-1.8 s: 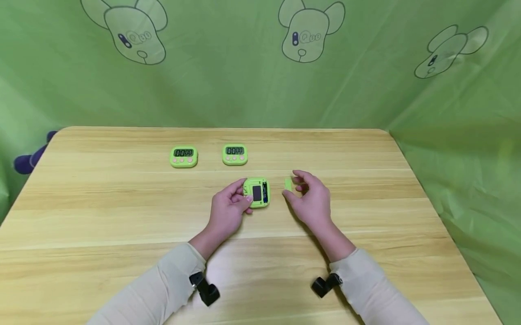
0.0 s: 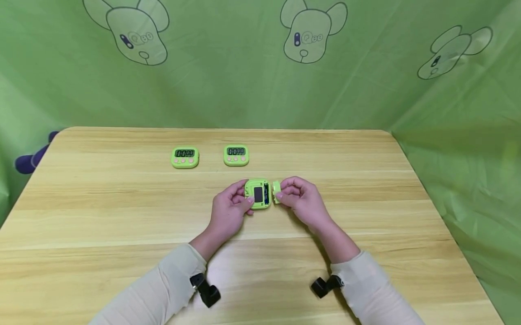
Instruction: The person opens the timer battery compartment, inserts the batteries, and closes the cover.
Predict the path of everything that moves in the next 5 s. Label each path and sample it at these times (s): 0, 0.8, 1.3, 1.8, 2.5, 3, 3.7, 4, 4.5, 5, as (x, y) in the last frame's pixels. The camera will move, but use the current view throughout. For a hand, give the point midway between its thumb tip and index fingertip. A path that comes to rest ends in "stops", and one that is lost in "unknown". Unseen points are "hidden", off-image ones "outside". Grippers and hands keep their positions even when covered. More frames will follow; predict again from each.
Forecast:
green digital timer: (258, 194) (258, 194) (258, 194) (256, 195) (255, 192) (260, 187) (267, 181) (278, 171) (279, 157) (280, 156)
green battery cover: (277, 191) (268, 193) (268, 193) (266, 194) (265, 191) hidden hidden hidden hidden hidden
left hand: (265, 189) (266, 189) (265, 189) (264, 190) (262, 185) (264, 187) (273, 184) (282, 171) (284, 156) (284, 155)
right hand: (290, 192) (283, 195) (283, 191) (280, 193) (274, 195) (281, 192) (289, 182) (297, 174) (299, 161) (298, 159)

